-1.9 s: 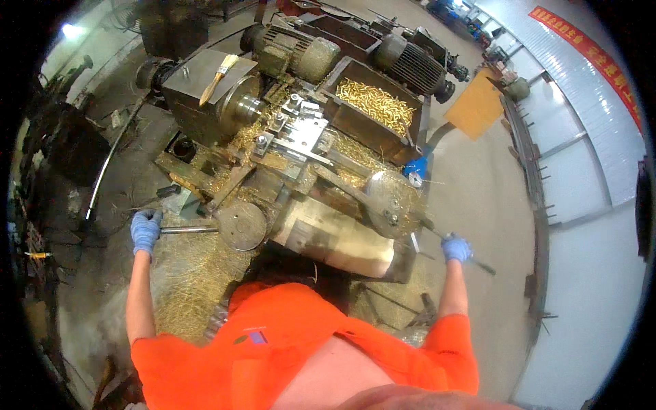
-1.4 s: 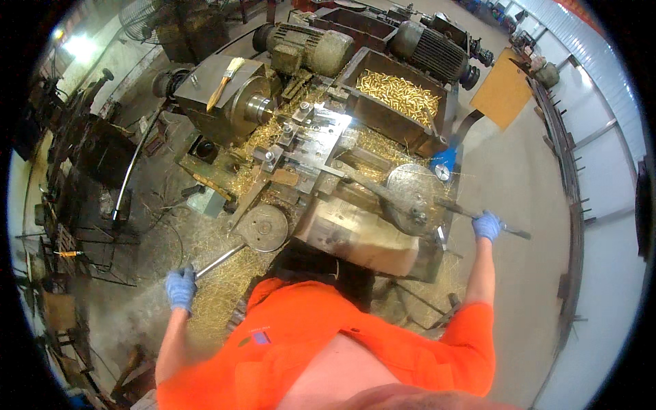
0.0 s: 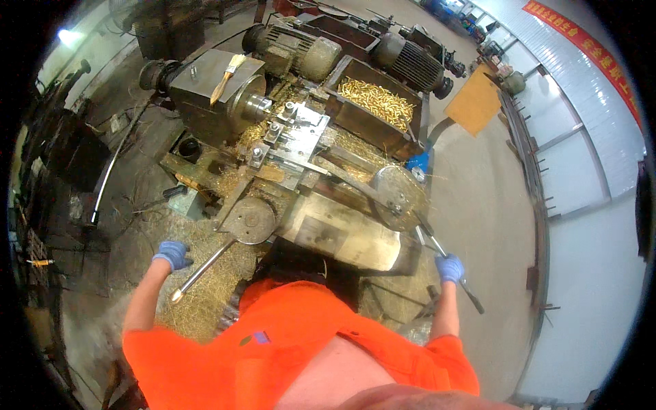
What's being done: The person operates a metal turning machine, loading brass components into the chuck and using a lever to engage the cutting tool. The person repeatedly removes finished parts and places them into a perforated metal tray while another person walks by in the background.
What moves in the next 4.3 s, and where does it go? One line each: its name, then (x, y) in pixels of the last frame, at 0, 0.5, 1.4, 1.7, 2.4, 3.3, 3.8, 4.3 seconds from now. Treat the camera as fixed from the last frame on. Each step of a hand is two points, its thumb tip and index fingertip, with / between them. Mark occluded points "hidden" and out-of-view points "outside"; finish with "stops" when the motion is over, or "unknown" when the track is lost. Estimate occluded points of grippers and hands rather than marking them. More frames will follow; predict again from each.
left hand: (191, 256)/(187, 248) (183, 275)/(180, 278) (172, 278)/(166, 277) (180, 274)/(172, 277) (173, 270)/(171, 268) (176, 266)/(172, 262) (175, 256)/(172, 252) (188, 276)/(185, 273)
right hand: (438, 255)/(445, 260) (454, 276)/(458, 278) (460, 284)/(464, 286) (461, 285)/(465, 287) stops

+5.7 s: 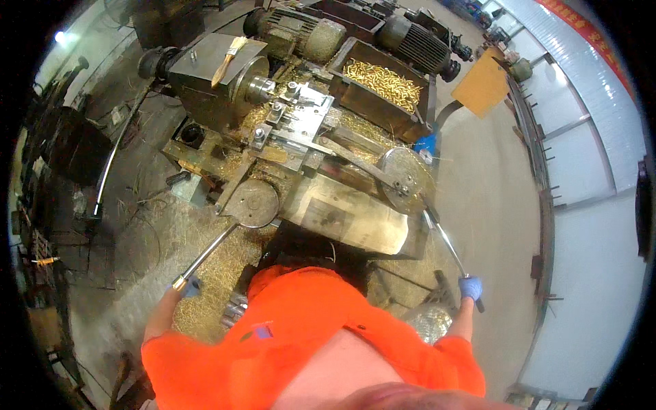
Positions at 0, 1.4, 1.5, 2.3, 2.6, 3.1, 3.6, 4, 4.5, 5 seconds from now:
steel feed lever with brass tip: (204, 255) (204, 255) (212, 248) (211, 262) (207, 256) (203, 178) (201, 176) (214, 178) stops
steel feed lever with black grip: (454, 254) (449, 253) (447, 253) (464, 217) (461, 187) (462, 239) (447, 255) (466, 194) stops
short black switch handle: (177, 178) (177, 178) (177, 178) (177, 178) (177, 178) hidden hidden hidden (190, 182) (180, 179)
left hand: (191, 273)/(196, 270) (203, 234)/(195, 220) (210, 238)/(205, 230) (181, 263)/(189, 270) (167, 245)/(176, 251) (187, 133)/(187, 143) (184, 134)/(182, 142) (193, 142)/(194, 143) (195, 181)/(186, 179) (181, 189)/(177, 185)
right hand: (463, 278)/(467, 281) (459, 287)/(463, 288) (458, 286)/(461, 289) (463, 213)/(468, 213) (460, 188)/(465, 182) (453, 236)/(459, 238) (437, 244)/(444, 250) (453, 195)/(465, 186) (442, 200)/(451, 198) (333, 114)/(333, 104)

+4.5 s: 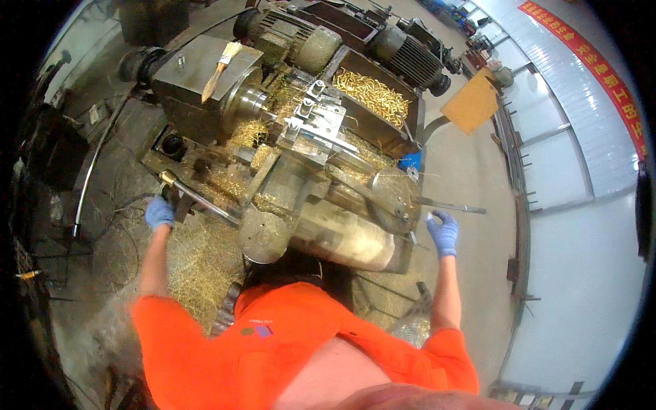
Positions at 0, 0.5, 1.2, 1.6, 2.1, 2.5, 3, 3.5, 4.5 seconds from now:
long curved chuck lever: (95, 157) (95, 157) (97, 155) (97, 152) (123, 165) (122, 168) (121, 174) stops
wooden-handled paintbrush: (220, 69) (220, 69) (220, 69) (220, 69) (220, 69) (220, 69) (219, 77) (280, 95) (285, 89)
left hand: (173, 195)/(164, 193) (159, 204)/(154, 199) (82, 216)/(76, 210) (83, 216)/(77, 216) (124, 234)/(116, 231) (156, 131)/(141, 107) (214, 98)/(201, 82) (270, 97)/(270, 89) (277, 90)/(278, 86)
right hand: (428, 217)/(435, 214) (325, 131)/(324, 119) (346, 129)/(354, 119) (255, 126)/(263, 109) (265, 124)/(286, 119) (356, 133)/(368, 113) (335, 237)/(342, 225) (342, 246)/(349, 240) (349, 261)/(356, 258)

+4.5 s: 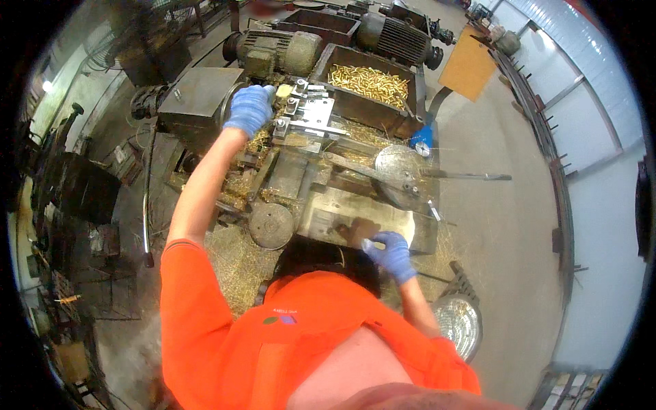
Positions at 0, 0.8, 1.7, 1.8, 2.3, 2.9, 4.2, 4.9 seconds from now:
wooden-handled paintbrush: (275, 94) (212, 90) stops
small brass component: hidden (392, 257) (409, 338) (409, 338) hidden hidden hidden hidden
small brass component: hidden hidden hidden hidden hidden hidden (296, 206) (265, 111)
left hand: (269, 96)/(269, 93) (203, 109)/(200, 97) (225, 138)/(221, 132) (225, 140)/(221, 133) (225, 141)/(220, 135) (299, 162)/(301, 158) (276, 207)/(278, 202) (159, 234)/(158, 235)
right hand: (365, 243)/(374, 240) (385, 256)/(392, 259) (404, 343)/(407, 342) (405, 343)/(408, 341) (402, 339)/(410, 338) (398, 268)/(401, 259) (297, 227)/(310, 223) (269, 132)/(280, 119)

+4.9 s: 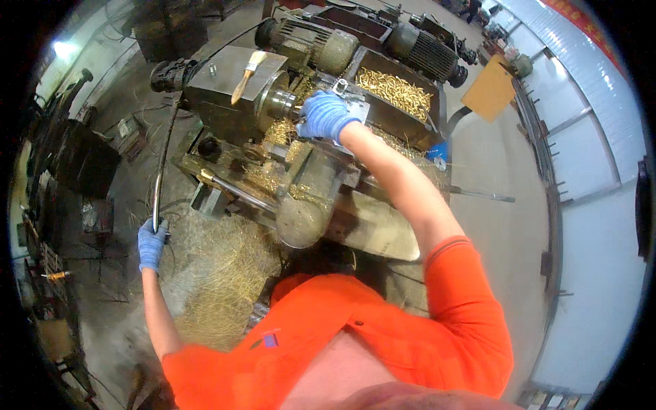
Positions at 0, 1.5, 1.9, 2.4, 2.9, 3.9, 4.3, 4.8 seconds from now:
steel feed lever with brass tip: (238, 191) (238, 191) (238, 191) (233, 191) (234, 196) (228, 192) (223, 190) (217, 203)
steel feed lever with black grip: (481, 195) (481, 195) (481, 195) (482, 194) (479, 231) (462, 259) (462, 260) (477, 229)
long curved chuck lever: (162, 169) (138, 152) (130, 166) stops
left hand: (165, 222)/(163, 223) (129, 190)/(119, 188) (199, 201)/(196, 195) (201, 160)/(200, 160) (201, 156)/(196, 159) (198, 148)/(191, 151) (199, 149)/(193, 153) (187, 175)/(185, 181)
right hand: (302, 129)/(312, 117) (358, 151)/(364, 143) (444, 223)/(449, 224) (458, 203)/(464, 189) (463, 226)/(470, 223) (471, 288)/(475, 293) (467, 288)/(472, 291) (476, 230)/(483, 227)

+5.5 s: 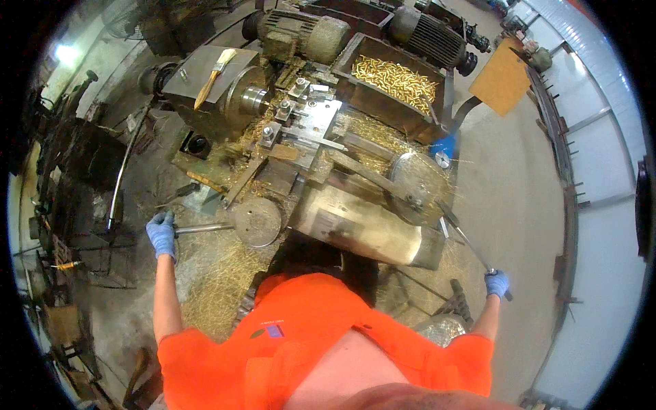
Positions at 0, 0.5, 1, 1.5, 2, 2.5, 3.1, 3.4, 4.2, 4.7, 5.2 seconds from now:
steel feed lever with black grip: (474, 249) (478, 260) (474, 256) (474, 257) (472, 260) (471, 263) (471, 267) (470, 268) (467, 276) (468, 269) (481, 194)
left hand: (170, 212)/(170, 215) (170, 214)/(171, 219) (172, 211)/(169, 214) (201, 200)/(198, 199) (201, 198)/(197, 197) (201, 197)/(197, 196) (200, 196)/(197, 196) (200, 196)/(196, 194) (200, 196)/(196, 193) (173, 207)/(169, 208) (178, 226)/(175, 231)
right hand: (490, 273)/(494, 276) (488, 278)/(491, 282) (486, 278)/(490, 283) (485, 280)/(488, 286) (483, 284)/(486, 291) (479, 289)/(483, 296) (475, 297)/(480, 302) (470, 300)/(478, 304) (467, 305)/(473, 308) (460, 258)/(473, 252) (478, 196)/(487, 187)

